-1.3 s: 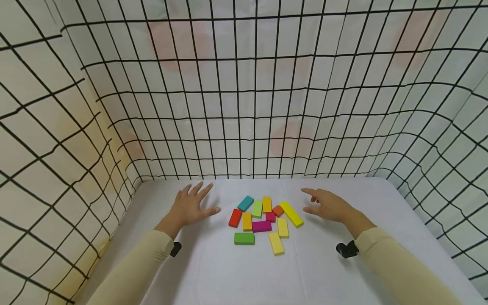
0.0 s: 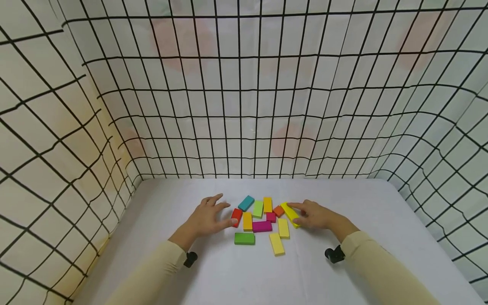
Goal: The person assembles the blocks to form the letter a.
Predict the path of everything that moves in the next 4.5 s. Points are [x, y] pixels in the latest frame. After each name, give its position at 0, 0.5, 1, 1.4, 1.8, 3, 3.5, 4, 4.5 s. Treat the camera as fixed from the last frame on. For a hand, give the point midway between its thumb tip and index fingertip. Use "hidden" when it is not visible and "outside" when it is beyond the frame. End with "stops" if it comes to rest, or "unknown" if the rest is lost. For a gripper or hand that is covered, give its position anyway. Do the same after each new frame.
small red-orange square block: [278, 211] [278, 211] [278, 211] [278, 211] [279, 211] [280, 221] [281, 225] [283, 226] [287, 226]
pale yellow rectangular block: [283, 228] [283, 228] [283, 228] [283, 228] [283, 228] [286, 238] [289, 241] stops
magenta rectangular block: [262, 226] [262, 226] [262, 226] [262, 226] [262, 226] [264, 234] stops
small pink square block: [271, 217] [271, 217] [271, 217] [271, 217] hidden [273, 230] stops
left hand: [238, 212] [253, 220] [268, 219] [278, 215] [281, 209] [283, 222] [283, 224] stops

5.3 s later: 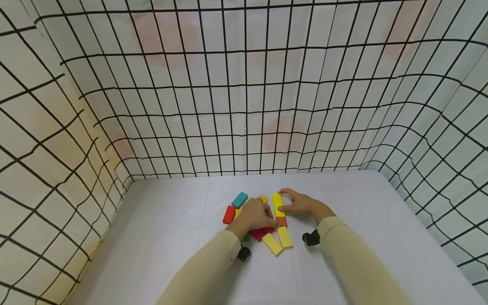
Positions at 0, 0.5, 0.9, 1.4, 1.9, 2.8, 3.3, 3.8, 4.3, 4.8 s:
amber rectangular block: [264, 200] [264, 200] [264, 200] [262, 203] [263, 199] [264, 194] stops
left hand: [279, 223] [279, 222] [271, 207] [265, 205] [265, 203] [262, 193] [262, 189] stops

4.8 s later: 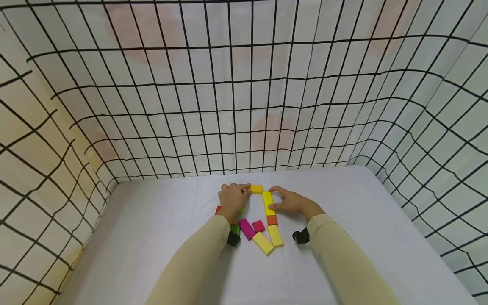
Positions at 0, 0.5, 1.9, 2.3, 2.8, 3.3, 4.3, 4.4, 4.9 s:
teal rectangular block: hidden hidden [230, 197] [233, 195] [234, 192] [236, 191] stops
left hand: [254, 187] [252, 185] [231, 200] [233, 195] [233, 193] [234, 191] stops

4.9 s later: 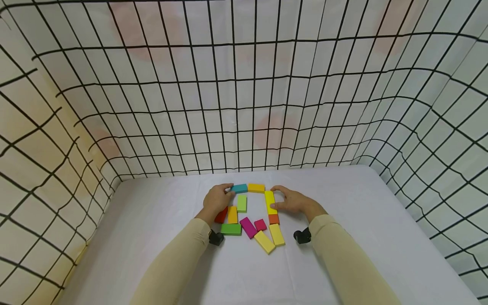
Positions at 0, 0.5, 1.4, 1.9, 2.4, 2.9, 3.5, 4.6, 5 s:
light green rectangular block: [242, 203] [242, 203] [242, 203] [242, 203] [242, 203] [242, 203] [244, 203] [253, 210] [255, 213]
left hand: [237, 188] [237, 188] [235, 188] [236, 188] [236, 188] [236, 190] [247, 204] [250, 209] [251, 211]

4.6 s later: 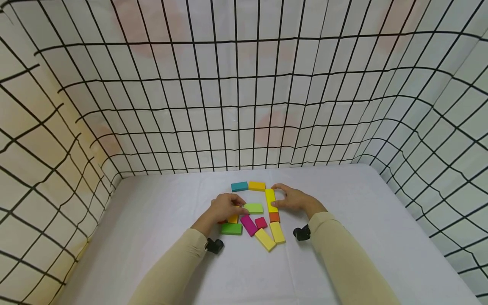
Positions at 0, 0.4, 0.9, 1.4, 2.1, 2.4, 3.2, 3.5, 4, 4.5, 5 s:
light green rectangular block: [254, 208] [255, 211] [257, 214] [260, 217] stops
pale yellow rectangular block: [265, 240] [265, 240] [268, 244] [270, 247] stops
magenta rectangular block: [249, 225] [249, 225] [251, 230] [251, 234] stops
left hand: [251, 207] [252, 209] [254, 213] [256, 216] [257, 217] [257, 217] [242, 209] [241, 216] [240, 220] [238, 215] [237, 216]

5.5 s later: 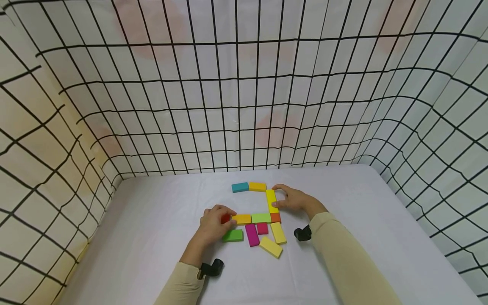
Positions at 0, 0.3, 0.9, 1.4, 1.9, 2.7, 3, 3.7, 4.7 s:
left hand: [240, 218] [240, 219] [241, 218] [242, 217] [272, 228] [283, 232] stops

